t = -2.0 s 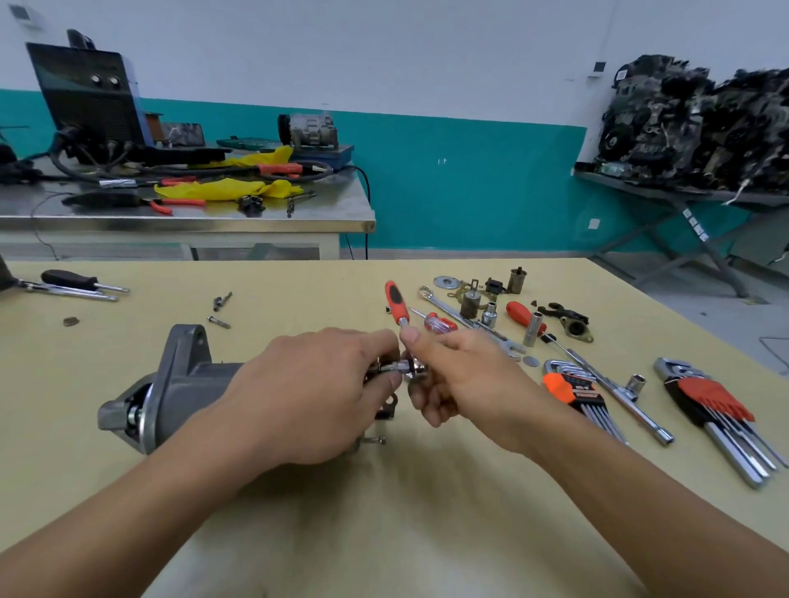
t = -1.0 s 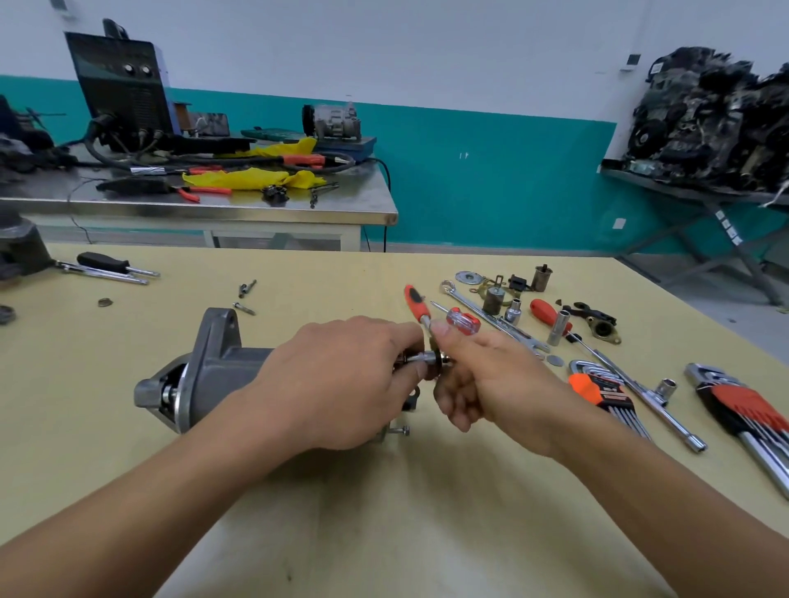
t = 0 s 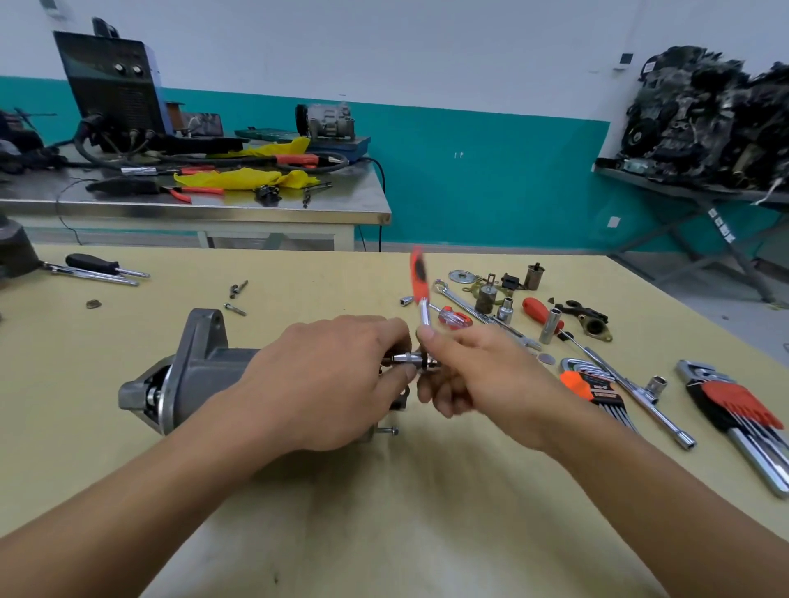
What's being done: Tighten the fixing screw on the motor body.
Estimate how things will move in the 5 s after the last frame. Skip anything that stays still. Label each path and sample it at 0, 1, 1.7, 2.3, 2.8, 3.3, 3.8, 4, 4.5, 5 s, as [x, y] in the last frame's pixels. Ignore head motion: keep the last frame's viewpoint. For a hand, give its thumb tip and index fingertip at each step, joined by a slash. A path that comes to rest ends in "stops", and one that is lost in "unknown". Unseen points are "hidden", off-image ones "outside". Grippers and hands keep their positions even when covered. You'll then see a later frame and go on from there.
red-handled ratchet wrench: [424, 312] [411, 330] [429, 306] [443, 312] [438, 376] [440, 431] stops
grey starter drive housing with solenoid: [201, 375] [196, 373] [194, 370] [203, 429] [196, 365] [192, 449] [202, 392] stops
black and silver cylindrical motor body: [365, 430] [359, 428] [345, 427] [340, 388] [324, 423] [324, 395] stops
left hand: [421, 355]/[402, 361] [418, 350]/[399, 365] [430, 374]/[409, 336] [385, 438]/[387, 337] [401, 350]/[382, 382] [326, 463]/[343, 317] [342, 456]/[320, 364] [342, 454]/[316, 367] stops
right hand: [412, 332]/[413, 376] [411, 329]/[410, 367] [427, 322]/[417, 352] [438, 326]/[432, 362] [437, 386]/[465, 425] [399, 317]/[404, 395] [385, 329]/[390, 387] [379, 346]/[383, 360] [379, 345]/[384, 383] [386, 331]/[390, 353]

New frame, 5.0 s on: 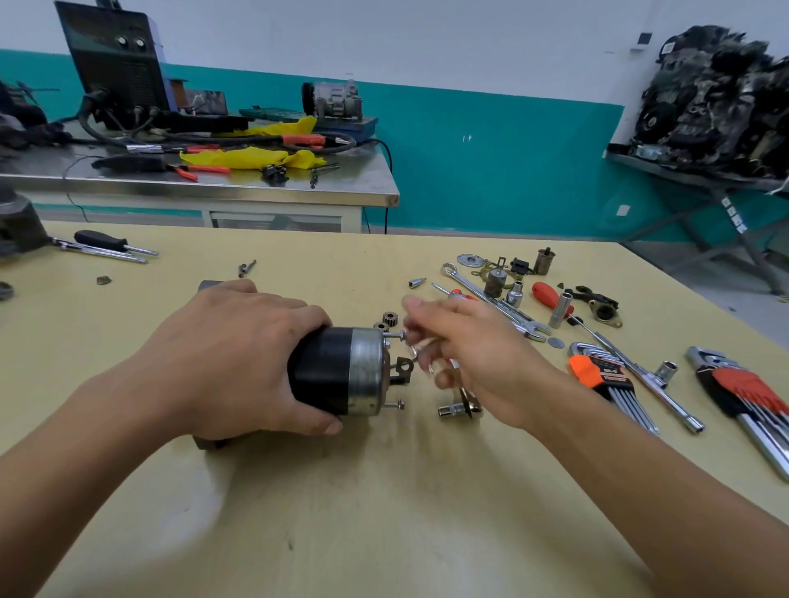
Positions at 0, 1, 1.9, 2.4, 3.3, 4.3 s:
grey starter drive housing with solenoid: [219, 366] [221, 367] [218, 368] [218, 370] [211, 432] [208, 428]
black and silver cylindrical motor body: [338, 371] [338, 370] [338, 371] [337, 371] [329, 361] [319, 353]
long steel through bolt: [394, 335] [397, 335] [395, 337] [394, 337] [384, 321] [384, 321]
long steel through bolt: [393, 404] [393, 404] [393, 404] [393, 404] [388, 395] [382, 384]
left hand: [354, 426]/[325, 347] [354, 426]/[328, 346] [354, 426]/[325, 347] [354, 425]/[327, 347] [350, 418]/[325, 336] [337, 413]/[322, 328]
right hand: [399, 309]/[402, 332] [396, 314]/[397, 356] [397, 323]/[396, 334] [398, 324]/[395, 362] [387, 381]/[392, 408] [378, 367]/[389, 397]

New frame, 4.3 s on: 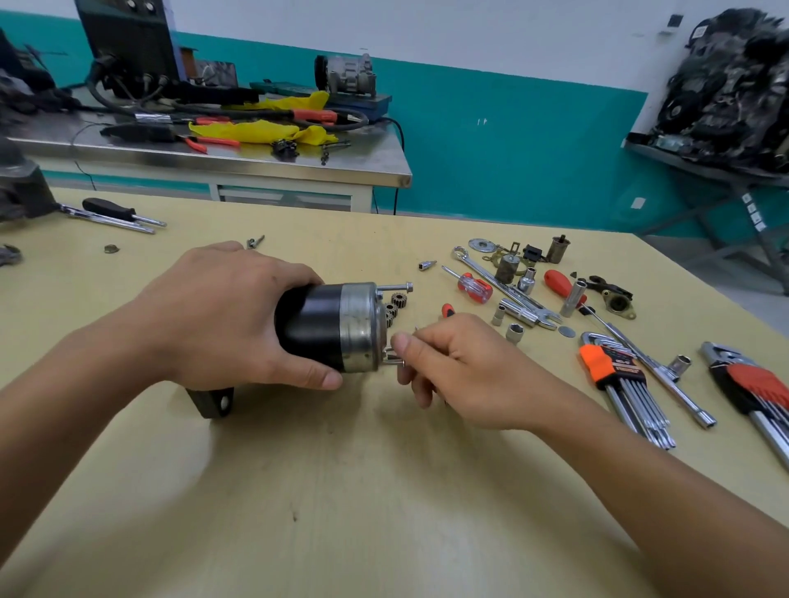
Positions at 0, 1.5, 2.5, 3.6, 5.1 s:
grey starter drive housing with solenoid: [216, 397] [215, 387] [214, 375] [206, 381] [201, 375]
black and silver cylindrical motor body: [329, 328] [354, 334] [345, 332] [337, 327] [327, 312]
long steel through bolt: [394, 287] [394, 287] hidden [390, 293] [387, 272]
left hand: [347, 389]/[332, 303] [304, 387]/[316, 307] [300, 398]/[315, 280] [319, 376]/[334, 285] [306, 359]/[324, 281]
right hand: [388, 346]/[397, 376] [351, 376]/[365, 308] [394, 267]/[356, 312] [392, 276]/[394, 290] [383, 362]/[390, 363]

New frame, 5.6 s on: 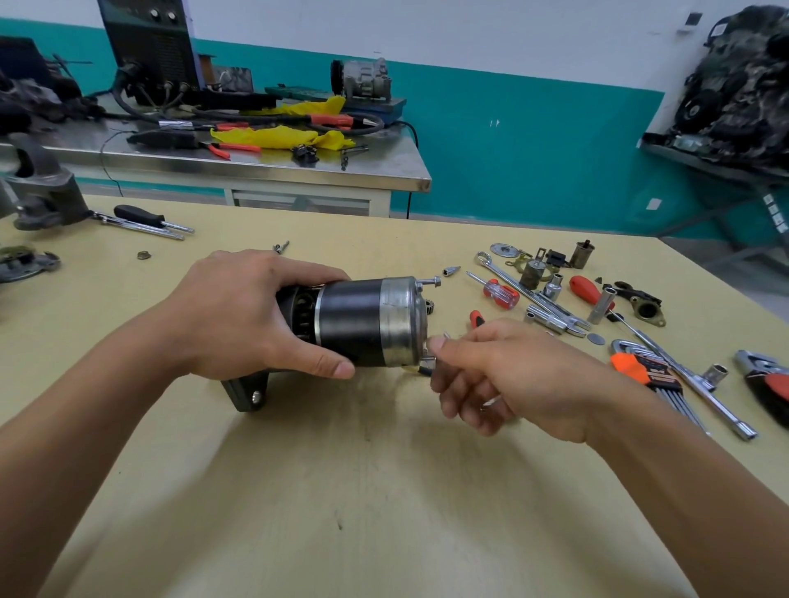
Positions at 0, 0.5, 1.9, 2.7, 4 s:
grey starter drive housing with solenoid: [253, 385] [252, 384] [322, 269] [325, 277] [317, 288]
black and silver cylindrical motor body: [370, 322] [373, 323] [445, 371] [450, 374] [465, 372]
long steel through bolt: [427, 361] hidden [389, 410] stops
left hand: [354, 370]/[362, 288] [351, 381]/[358, 288] [314, 218]/[313, 224] [324, 221]/[293, 241] [318, 239]/[289, 252]
right hand: [421, 352]/[434, 390] [351, 344]/[375, 293] [441, 358]/[441, 343] [421, 336]/[422, 336] [331, 332]/[342, 335]

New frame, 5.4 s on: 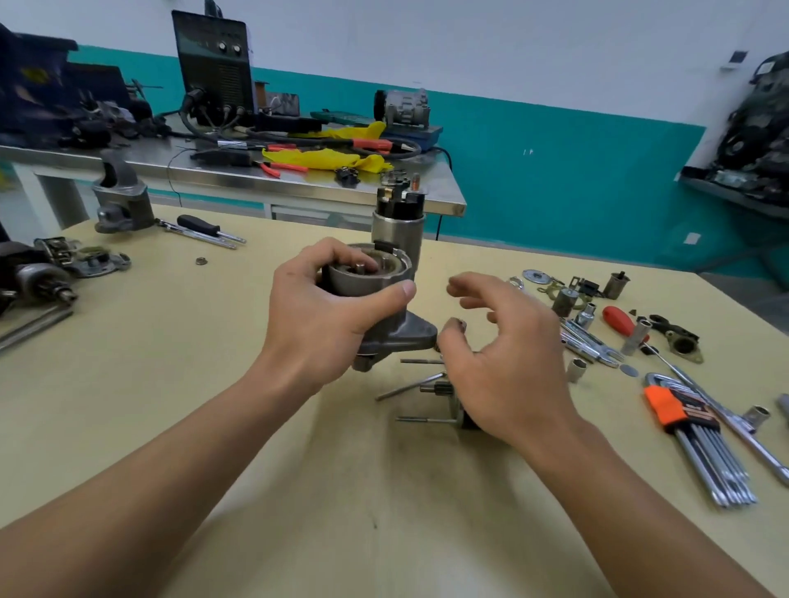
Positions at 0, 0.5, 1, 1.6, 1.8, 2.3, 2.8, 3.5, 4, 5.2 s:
grey starter drive housing with solenoid: [385, 284] [373, 296] [384, 291] [382, 285] [386, 287] [377, 302] [382, 290] [363, 292] [379, 287] [382, 288]
small planet gear: [457, 323] [457, 323] [457, 323] [460, 320] [446, 232] [374, 267] [365, 250] stops
small planet gear: [449, 332] [449, 332] [449, 332] [453, 332] [448, 320] [432, 285] [407, 231] [371, 275] [383, 280] [383, 280]
small planet gear: [440, 342] [440, 342] [440, 342] [440, 342] [440, 342] [440, 342] [440, 342] [440, 342] [440, 342] [429, 245]
left hand: [415, 286]/[378, 265] [405, 332]/[352, 256] [413, 325]/[371, 251] [409, 320]/[372, 251] [412, 323]/[376, 252] [413, 326]/[380, 254] [408, 317]/[382, 255] [406, 320]/[371, 256] [406, 320]/[371, 259] [407, 322]/[362, 249]
right hand: [446, 321]/[446, 278] [356, 321]/[354, 269] [487, 264]/[480, 259] [455, 332]/[443, 322] [447, 253]/[435, 242] [382, 274]/[380, 267] [401, 247]/[396, 225] [368, 270]/[374, 292] [460, 289]/[457, 285] [420, 259]/[424, 253]

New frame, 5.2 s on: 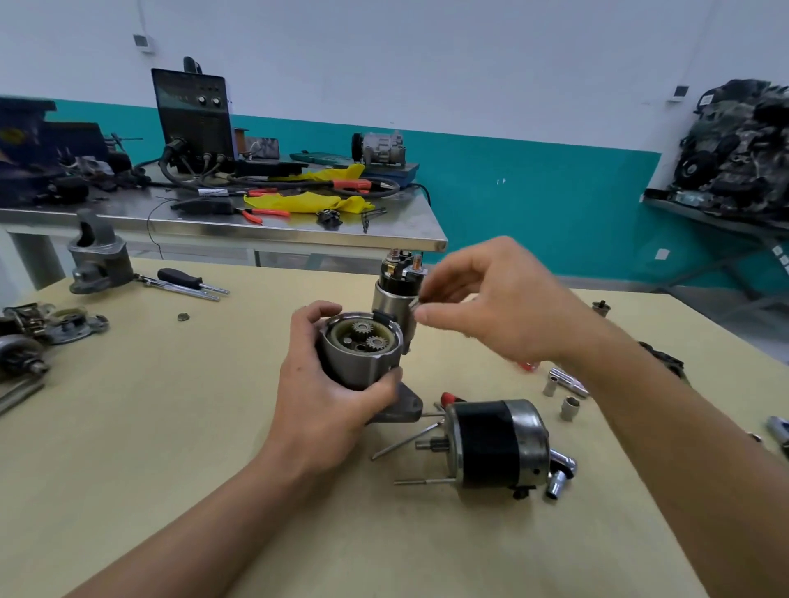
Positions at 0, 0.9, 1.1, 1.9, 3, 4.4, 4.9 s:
grey starter drive housing with solenoid: [371, 345] [359, 359] [358, 362] [364, 346] [334, 341] [360, 347] [366, 350]
black and silver cylindrical motor body: [497, 444] [497, 444] [497, 444] [497, 444] [522, 421] [489, 438] [489, 438]
long steel through bolt: [433, 414] [433, 414] [433, 414] [433, 414] [433, 414] [597, 417] [582, 443]
long steel through bolt: [425, 481] [425, 481] [425, 481] [425, 481] [425, 481] [425, 481] [591, 469]
small planet gear: [417, 307] [346, 336] [344, 339] [332, 339] stops
left hand: [399, 379]/[349, 308] [400, 376]/[347, 307] [399, 377]/[348, 309] [396, 378]/[340, 310] [361, 367]/[307, 307] [384, 371]/[337, 315] [395, 378]/[340, 314]
right hand: [408, 314]/[411, 309] [350, 325]/[338, 329] [347, 332]/[337, 337] [501, 515]/[485, 376] [376, 420]/[420, 409] [659, 408]/[651, 418] [607, 473]/[609, 484]

